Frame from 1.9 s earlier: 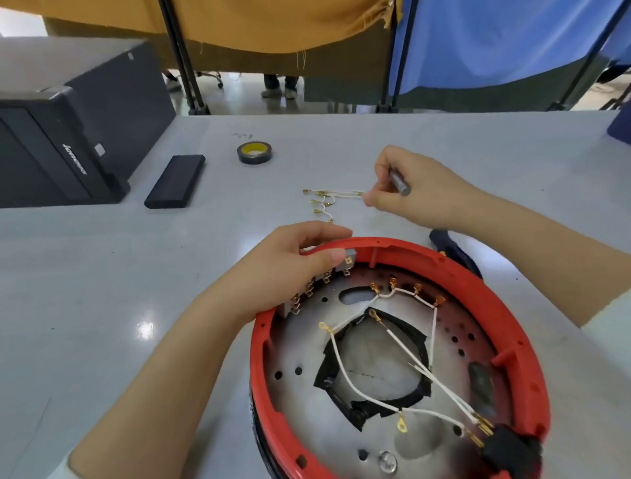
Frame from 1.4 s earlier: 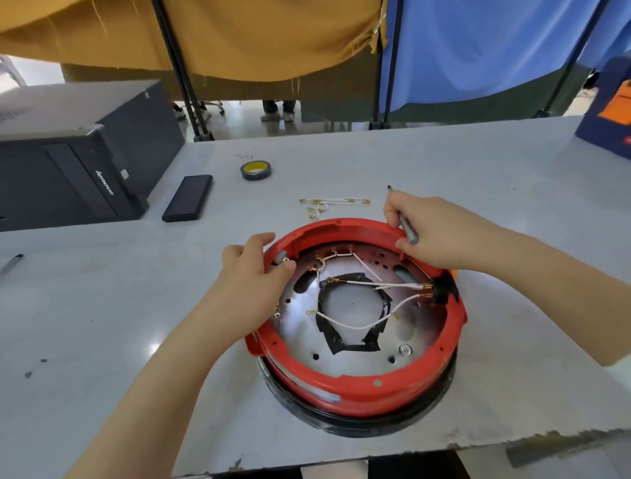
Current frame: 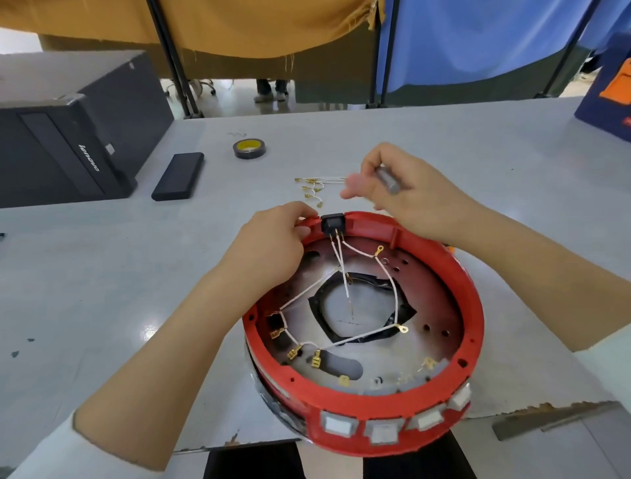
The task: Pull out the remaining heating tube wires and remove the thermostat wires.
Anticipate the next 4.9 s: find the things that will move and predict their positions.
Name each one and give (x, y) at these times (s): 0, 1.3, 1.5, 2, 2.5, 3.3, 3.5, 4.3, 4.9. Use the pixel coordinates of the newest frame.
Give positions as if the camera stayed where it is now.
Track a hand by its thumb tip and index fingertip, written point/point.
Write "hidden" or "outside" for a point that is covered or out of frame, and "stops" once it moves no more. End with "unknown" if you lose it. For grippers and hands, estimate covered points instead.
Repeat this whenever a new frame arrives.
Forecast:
gray precision screwdriver: (385, 178) (379, 200) (378, 201) (370, 196) (366, 203) (366, 195) (365, 198) (364, 184) (368, 198)
left hand: (300, 220)/(316, 207) (325, 211)/(350, 205) (326, 211)/(352, 206) (326, 211)/(353, 207) (326, 210)/(345, 211) (326, 210)/(353, 206) stops
right hand: (342, 177)/(359, 185) (351, 189)/(380, 200) (348, 190)/(372, 204) (341, 192)/(365, 206) (326, 191)/(352, 211) (333, 176)/(360, 205) (330, 180)/(358, 207) (332, 165)/(355, 196) (332, 179)/(357, 209)

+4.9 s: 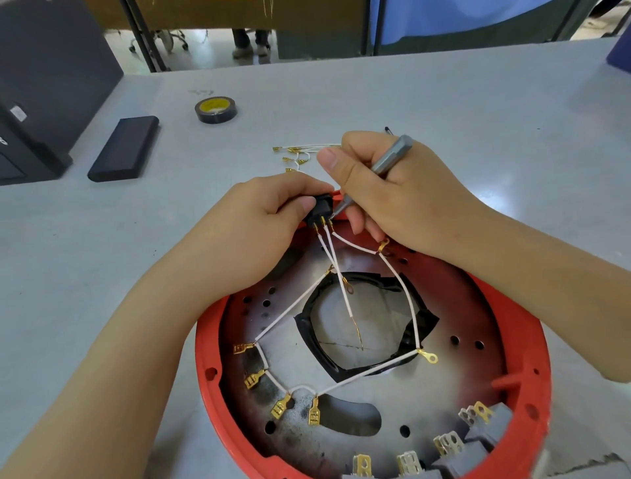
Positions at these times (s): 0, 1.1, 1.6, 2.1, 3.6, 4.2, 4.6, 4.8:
gray precision screwdriver: (372, 176) (363, 172) (359, 176) (363, 173) (354, 175) (351, 168) (350, 167) (347, 174)
right hand: (319, 149)/(356, 192) (312, 149)/(352, 189) (311, 151)/(351, 191) (312, 145)/(352, 191) (302, 151)/(349, 182) (304, 140)/(343, 183) (303, 141)/(342, 183) (298, 151)/(341, 192)

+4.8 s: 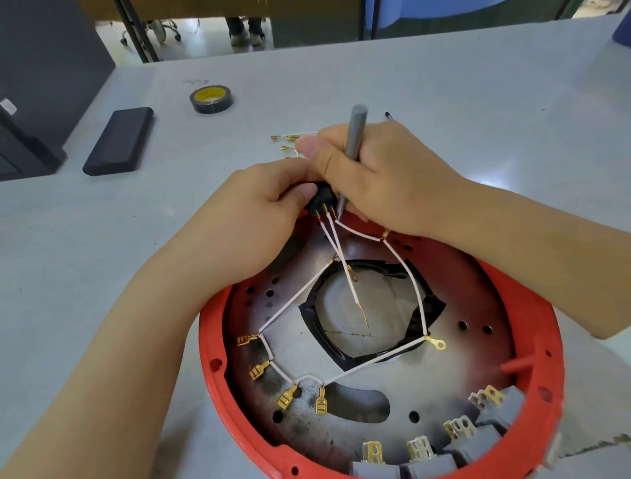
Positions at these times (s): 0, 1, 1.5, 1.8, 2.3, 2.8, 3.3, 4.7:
gray precision screwdriver: (350, 159) (357, 165) (364, 149) (406, 146) (403, 174) (393, 172) (383, 158) (387, 161)
right hand: (298, 136)/(344, 178) (304, 137)/(348, 171) (315, 120)/(352, 174) (344, 143)/(371, 168) (346, 173)/(384, 182) (334, 173)/(372, 183) (334, 163)/(367, 172) (332, 163)/(371, 177)

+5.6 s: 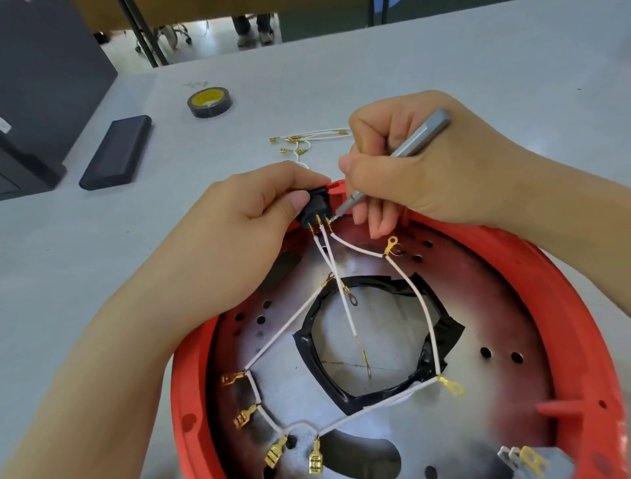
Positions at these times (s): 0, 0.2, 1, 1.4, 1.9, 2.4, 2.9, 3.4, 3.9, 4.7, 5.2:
gray precision screwdriver: (391, 163) (393, 163) (391, 166) (400, 163) (395, 171) (387, 172) (389, 167) (359, 167) (381, 162) (377, 156) (366, 185)
left hand: (304, 188)/(343, 181) (306, 189)/(343, 180) (306, 189)/(346, 183) (307, 189)/(344, 178) (306, 190)/(347, 184) (309, 190)/(350, 190) (309, 190)/(353, 188) (307, 190)/(343, 196) (307, 188)/(344, 183) (309, 189)/(345, 188) (306, 189)/(342, 198)
right hand: (334, 164)/(375, 179) (337, 162)/(373, 176) (338, 174)/(362, 193) (344, 165)/(378, 178) (337, 178)/(374, 173) (316, 185)/(361, 181) (325, 179)/(365, 178) (311, 187)/(343, 183) (326, 178)/(363, 173) (317, 175)/(361, 173) (308, 175)/(361, 182)

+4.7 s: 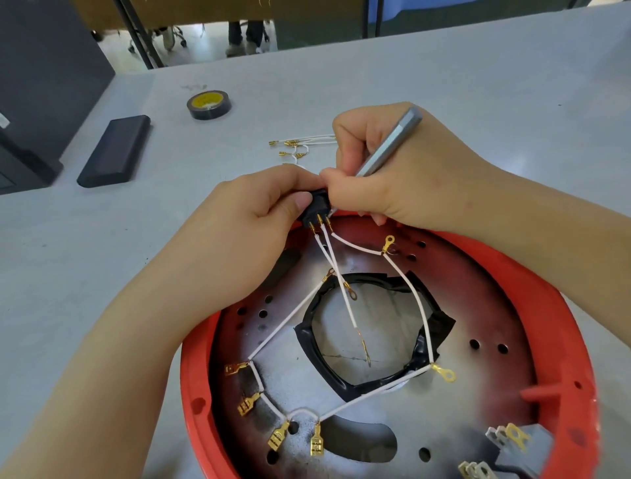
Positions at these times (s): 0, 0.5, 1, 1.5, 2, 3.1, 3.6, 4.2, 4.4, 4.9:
gray precision screwdriver: (375, 161) (365, 188) (371, 162) (371, 173) (365, 167) (397, 183) (383, 194) (402, 170) (392, 175) (392, 181)
right hand: (318, 177)/(359, 176) (310, 177)/(361, 184) (318, 175)/(364, 175) (315, 174)/(363, 176) (318, 176)/(361, 173) (323, 180)/(345, 222) (317, 208)/(329, 228) (351, 157)/(406, 172) (342, 159)/(393, 175) (338, 166)/(388, 181)

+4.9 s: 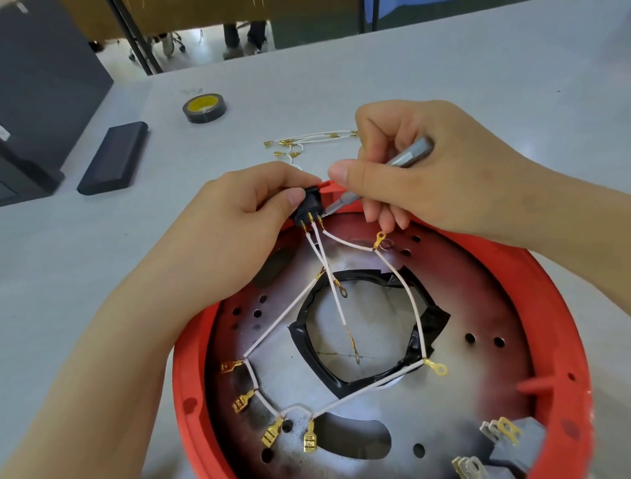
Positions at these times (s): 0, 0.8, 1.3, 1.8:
gray precision screwdriver: (381, 175) (390, 195) (405, 136) (351, 190)
right hand: (326, 162)/(375, 175) (344, 186)/(383, 189) (335, 121)/(353, 158) (358, 184)/(328, 169)

